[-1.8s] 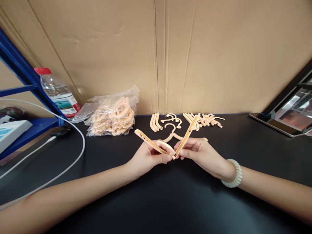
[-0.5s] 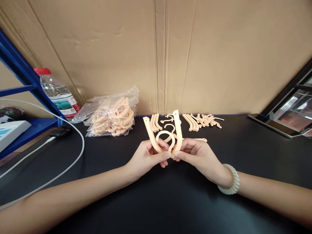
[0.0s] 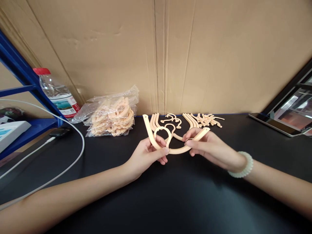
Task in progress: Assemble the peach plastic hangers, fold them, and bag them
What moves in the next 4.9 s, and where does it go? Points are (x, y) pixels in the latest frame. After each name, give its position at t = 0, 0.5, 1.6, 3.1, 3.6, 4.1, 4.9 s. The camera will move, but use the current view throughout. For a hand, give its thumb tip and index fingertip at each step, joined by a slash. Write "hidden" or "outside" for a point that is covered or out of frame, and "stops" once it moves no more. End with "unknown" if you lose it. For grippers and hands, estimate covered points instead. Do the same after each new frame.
peach plastic folding hanger: (169, 147) (168, 145) (175, 148) (174, 136) stops
left hand: (173, 150)/(166, 148) (167, 144)/(160, 145) (155, 148)/(157, 145) (165, 157)/(168, 143) (165, 157)/(168, 142) (165, 158)/(170, 145) (171, 169)/(182, 166)
right hand: (186, 144)/(188, 141) (195, 151)/(194, 150) (198, 153)/(201, 150) (195, 138)/(192, 141) (195, 137)/(191, 139) (192, 140)/(188, 142) (184, 162)/(179, 163)

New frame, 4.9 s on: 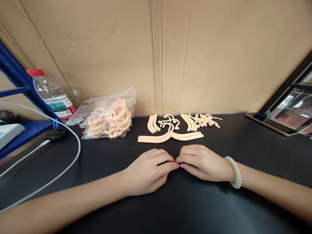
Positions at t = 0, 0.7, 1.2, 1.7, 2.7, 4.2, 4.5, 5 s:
peach plastic hanger arm: (155, 124) (155, 124) (155, 124) (155, 124) (155, 124) (156, 121) (154, 127) (150, 133)
peach plastic hanger hook: (171, 118) (171, 118) (171, 118) (171, 118) (171, 118) (173, 117) (176, 118) (174, 104)
left hand: (169, 171)/(180, 168) (167, 169)/(179, 166) (166, 169)/(180, 166) (165, 168)/(181, 165) (141, 130)/(154, 128) (156, 131)/(159, 132) (160, 138)/(159, 138) (162, 143)/(146, 133)
right hand: (181, 164)/(176, 165) (181, 162)/(175, 163) (182, 160)/(177, 163) (182, 160)/(178, 163) (178, 119)/(174, 119) (173, 117)/(176, 117) (172, 117)/(175, 117) (172, 113)/(179, 117)

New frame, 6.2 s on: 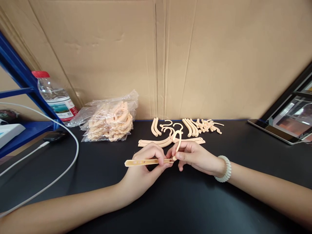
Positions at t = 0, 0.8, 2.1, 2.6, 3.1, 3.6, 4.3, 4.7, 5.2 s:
peach plastic hanger arm: (149, 162) (147, 158) (150, 160) (150, 153) (154, 146) (155, 146) (151, 145) (150, 144) (149, 143)
peach plastic hanger hook: (179, 141) (180, 139) (179, 143) (180, 145) (173, 143) (173, 143) (169, 140) (168, 140) (165, 140)
left hand: (169, 160)/(163, 169) (167, 159)/(160, 166) (167, 161)/(163, 169) (169, 160)/(162, 161) (171, 160)/(164, 156) (174, 160)/(166, 158) (172, 159)/(168, 154) stops
right hand: (173, 155)/(170, 158) (175, 152)/(175, 152) (170, 159)/(172, 159) (168, 159)/(172, 159) (170, 156)/(170, 154) (171, 152)/(174, 155) (190, 131)/(188, 130) (188, 131)/(187, 134) (185, 126)/(183, 127)

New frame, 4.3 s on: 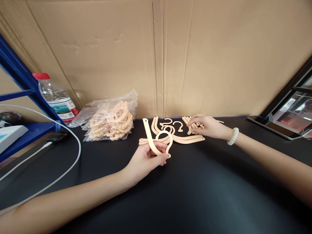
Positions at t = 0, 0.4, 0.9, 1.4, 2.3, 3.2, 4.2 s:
peach plastic hanger hook: (168, 138) (167, 138) (165, 138) (163, 141) (162, 149) (164, 149) (170, 139)
peach plastic hanger arm: (188, 124) (189, 124) (182, 128) (171, 129) (173, 137) (175, 140) (183, 140)
left hand: (171, 156)/(168, 151) (171, 155)/(170, 151) (171, 155)/(169, 152) (172, 157)/(169, 156) (173, 162)/(171, 160) (173, 163)/(169, 163) (171, 154)/(167, 155)
right hand: (189, 129)/(187, 127) (188, 129)/(187, 132) (183, 123)/(182, 125) (175, 145)/(177, 145) (172, 150)/(166, 145) (170, 157)/(170, 156) (168, 157)/(171, 155)

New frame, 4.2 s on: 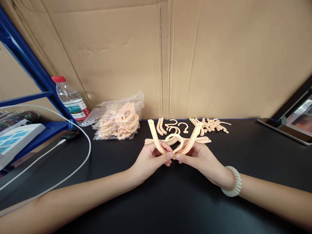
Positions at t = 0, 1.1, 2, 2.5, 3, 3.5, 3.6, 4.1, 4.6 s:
peach plastic hanger arm: (157, 142) (149, 143) (153, 143) (167, 150) (166, 151) (166, 147) stops
peach plastic hanger hook: (176, 140) (185, 139) (188, 135) (187, 121) (177, 134) (183, 135) stops
peach plastic hanger arm: (192, 141) (189, 155) (190, 152) (196, 142) (193, 148) (192, 148) (191, 148) (190, 148) (193, 146)
left hand: (178, 154)/(173, 155) (172, 146)/(167, 147) (161, 143)/(156, 136) (164, 164)/(171, 145) (175, 174)/(185, 162) (176, 173)/(180, 159) (176, 173)/(180, 158) (175, 173)/(178, 151) (172, 160)/(172, 143)
right hand: (175, 157)/(178, 156) (195, 158)/(192, 155) (191, 154)/(194, 157) (200, 145)/(206, 146) (198, 149)/(198, 152) (197, 147)/(197, 151) (198, 146)/(198, 150) (199, 145)/(199, 146) (195, 148)/(196, 143)

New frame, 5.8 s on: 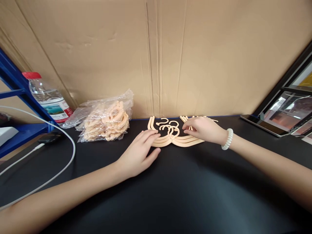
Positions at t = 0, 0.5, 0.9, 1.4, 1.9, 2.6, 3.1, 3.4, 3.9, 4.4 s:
peach plastic hanger arm: (152, 124) (152, 124) (150, 125) (155, 125) (159, 145) (157, 143) (153, 147) (149, 148) (151, 154) (152, 155)
peach plastic hanger hook: (175, 124) (175, 124) (178, 115) (182, 122) (178, 143) (185, 134) (187, 139) (185, 138) (180, 141) (180, 143)
left hand: (158, 148)/(161, 136) (149, 131)/(153, 129) (148, 130)/(150, 132) (155, 135)/(160, 140) (163, 150)/(161, 153) (161, 148)/(156, 129) (166, 151)/(156, 150) (166, 153)/(153, 151) (168, 159)/(157, 157) (169, 161)/(157, 159)
right hand: (187, 130)/(186, 132) (176, 132)/(173, 131) (179, 117)/(177, 119) (189, 120)/(187, 123) (181, 139)/(179, 144) (177, 145)/(177, 144) (179, 149)/(178, 146) (178, 153)/(178, 152) (175, 157)/(174, 158) (173, 159)/(175, 159)

